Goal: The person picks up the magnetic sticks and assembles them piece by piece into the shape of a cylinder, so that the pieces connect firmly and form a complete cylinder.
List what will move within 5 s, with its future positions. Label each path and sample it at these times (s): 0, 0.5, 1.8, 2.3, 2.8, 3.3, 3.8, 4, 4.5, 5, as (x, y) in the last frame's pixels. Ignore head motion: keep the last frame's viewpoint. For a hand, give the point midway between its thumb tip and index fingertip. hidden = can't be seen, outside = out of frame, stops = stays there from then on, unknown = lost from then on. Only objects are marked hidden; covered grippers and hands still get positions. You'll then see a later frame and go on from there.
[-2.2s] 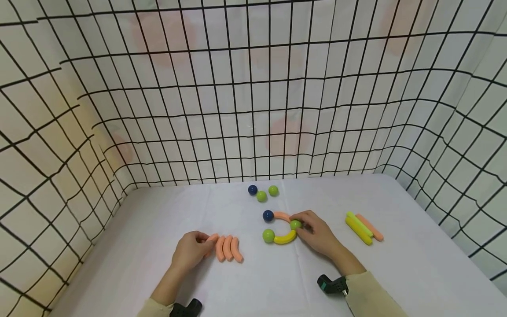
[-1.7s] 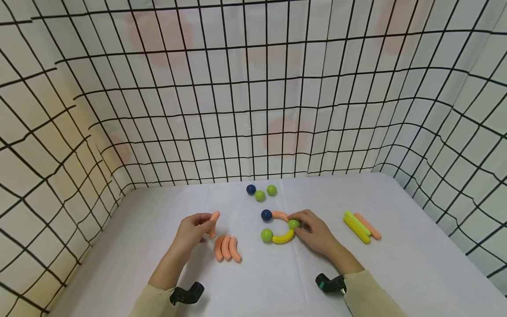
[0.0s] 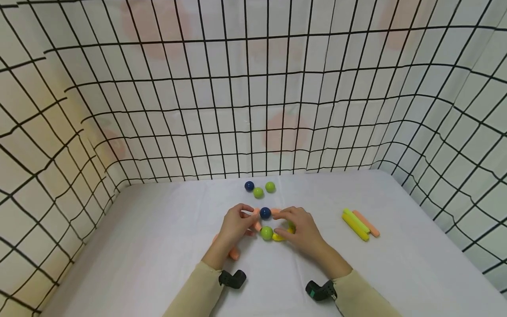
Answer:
left hand: (261, 213) (260, 215) (263, 217) (264, 218) (265, 218) (273, 233) (269, 233) (265, 229) stops
right hand: (278, 224) (269, 232) (269, 208) (267, 209) (274, 206) (291, 214) (292, 221) (290, 224) (288, 227) (292, 222)

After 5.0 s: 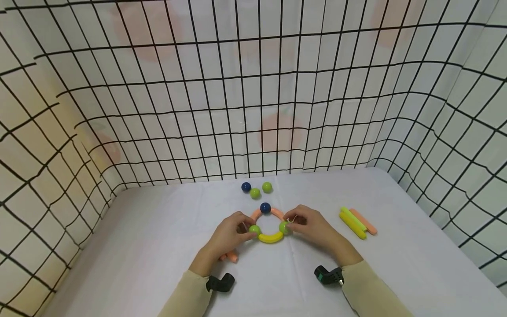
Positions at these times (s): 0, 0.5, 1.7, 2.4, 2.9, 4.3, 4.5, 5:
straight peach magnetic stick: (364, 222) hidden (363, 222) (356, 213) (366, 214) (290, 191) (278, 190) (266, 191)
right hand: (289, 222) (319, 196) (355, 209) (354, 208) (359, 197) (294, 181) (282, 180) (268, 181)

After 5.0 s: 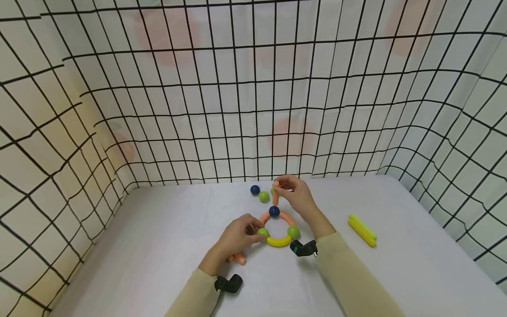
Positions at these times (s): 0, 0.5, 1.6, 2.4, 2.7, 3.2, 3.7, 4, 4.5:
straight lime magnetic stick: (364, 226) (364, 226) (364, 226) (364, 226) (364, 227) (362, 222) (367, 219) (369, 215) (351, 205)
right hand: (277, 185) (276, 188) (299, 201) (357, 208) (361, 215) (362, 218) (368, 210) (369, 204) (354, 196)

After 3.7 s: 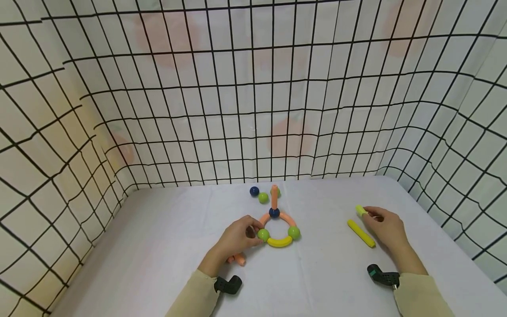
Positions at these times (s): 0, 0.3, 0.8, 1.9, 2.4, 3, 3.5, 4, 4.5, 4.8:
straight lime magnetic stick: (366, 219) (367, 215) (350, 205) (280, 213) (264, 219) stops
right hand: (366, 210) (368, 204) (353, 196) (283, 208) (266, 215) (265, 215) (265, 214) (278, 211) (318, 200) (339, 197)

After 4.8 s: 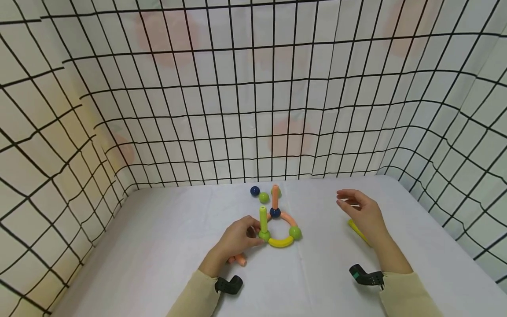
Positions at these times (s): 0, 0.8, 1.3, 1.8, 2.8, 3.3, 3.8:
straight yellow magnetic stick: (360, 232) (362, 233) (362, 233) (361, 229) (335, 219) (306, 210) (298, 215)
right hand: (340, 196) (353, 216) (351, 223) (352, 215) (331, 205) (306, 199) (298, 203)

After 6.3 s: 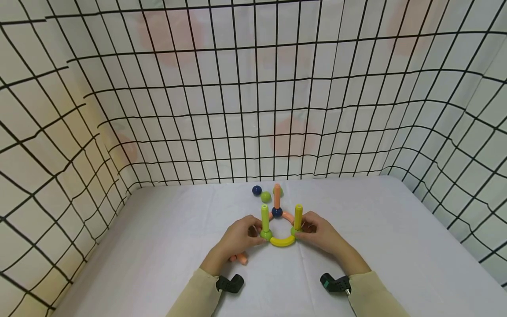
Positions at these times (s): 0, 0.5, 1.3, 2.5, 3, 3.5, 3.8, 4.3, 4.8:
curved peach magnetic stick: (270, 216) (272, 217) (278, 220) (271, 226) stops
straight yellow magnetic stick: (298, 217) (300, 218) (308, 220) stops
green magnetic ball: (265, 196) (265, 196) (265, 196) (266, 197) (266, 200) (263, 199) (265, 192) (275, 179) (282, 178)
left hand: (269, 234) (269, 232) (267, 227) (270, 193) (272, 200) (270, 199) (271, 190) (279, 177) (287, 176)

